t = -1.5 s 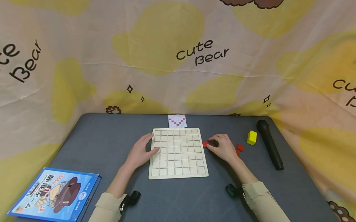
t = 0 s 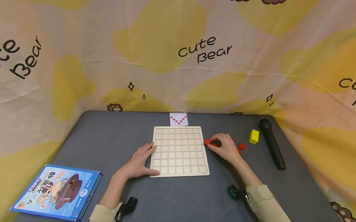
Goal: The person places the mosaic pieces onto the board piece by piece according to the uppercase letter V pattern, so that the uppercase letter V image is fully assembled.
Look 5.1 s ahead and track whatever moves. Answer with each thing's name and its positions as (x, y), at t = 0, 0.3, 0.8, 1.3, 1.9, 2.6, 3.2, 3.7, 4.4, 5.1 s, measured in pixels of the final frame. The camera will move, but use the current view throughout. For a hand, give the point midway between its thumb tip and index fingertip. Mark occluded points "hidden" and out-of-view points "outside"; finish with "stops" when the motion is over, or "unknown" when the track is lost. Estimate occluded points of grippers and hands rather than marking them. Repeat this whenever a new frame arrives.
red square tile: (207, 142) (198, 146) (183, 158) (179, 161) stops
red square tile: (215, 145) (215, 145) (215, 145) (215, 145) (215, 145) (215, 145) (213, 146) (198, 148) (174, 155) (172, 155)
right hand: (208, 144) (199, 149) (183, 160) (180, 163) (181, 162) (215, 147) (214, 148) (198, 150) (174, 156) (177, 153)

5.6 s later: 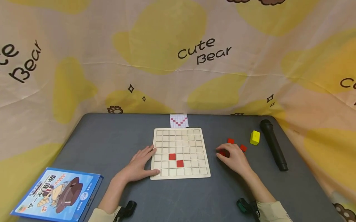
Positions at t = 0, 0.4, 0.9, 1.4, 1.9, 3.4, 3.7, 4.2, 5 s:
red square tile: (222, 152) (222, 153) (221, 152) (207, 148) (188, 148) (165, 150) stops
right hand: (215, 153) (223, 155) (222, 154) (208, 151) (188, 150) (165, 150) (165, 150) (188, 144) (229, 141)

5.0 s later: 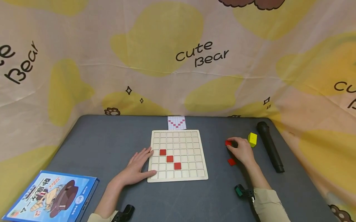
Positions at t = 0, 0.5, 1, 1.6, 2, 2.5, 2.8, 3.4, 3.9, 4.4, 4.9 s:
red square tile: (228, 143) (226, 144) (220, 143) (195, 141) (180, 142) (164, 146) (159, 146) stops
right hand: (226, 143) (225, 144) (219, 143) (194, 141) (179, 142) (162, 145) (156, 146) (154, 146) (161, 146) (182, 148) (205, 153)

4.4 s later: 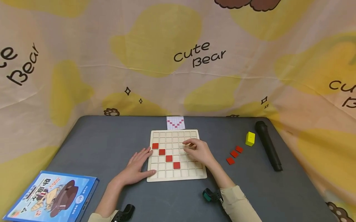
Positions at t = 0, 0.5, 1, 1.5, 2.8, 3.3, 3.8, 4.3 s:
red square tile: (230, 160) (230, 160) (230, 159) (229, 159) (198, 154) (185, 156) stops
right hand: (181, 147) (204, 152) (221, 157) (227, 161) (195, 155) (183, 157) stops

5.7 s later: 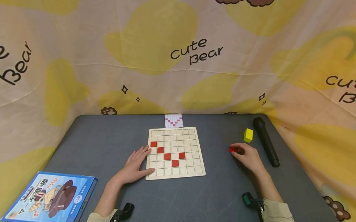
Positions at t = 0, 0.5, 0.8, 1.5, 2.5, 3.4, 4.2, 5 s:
red square tile: (232, 150) (232, 150) (227, 148) (206, 145) (188, 148) stops
right hand: (230, 150) (231, 150) (225, 149) (204, 146) (186, 148) (201, 145) (230, 145) (231, 145)

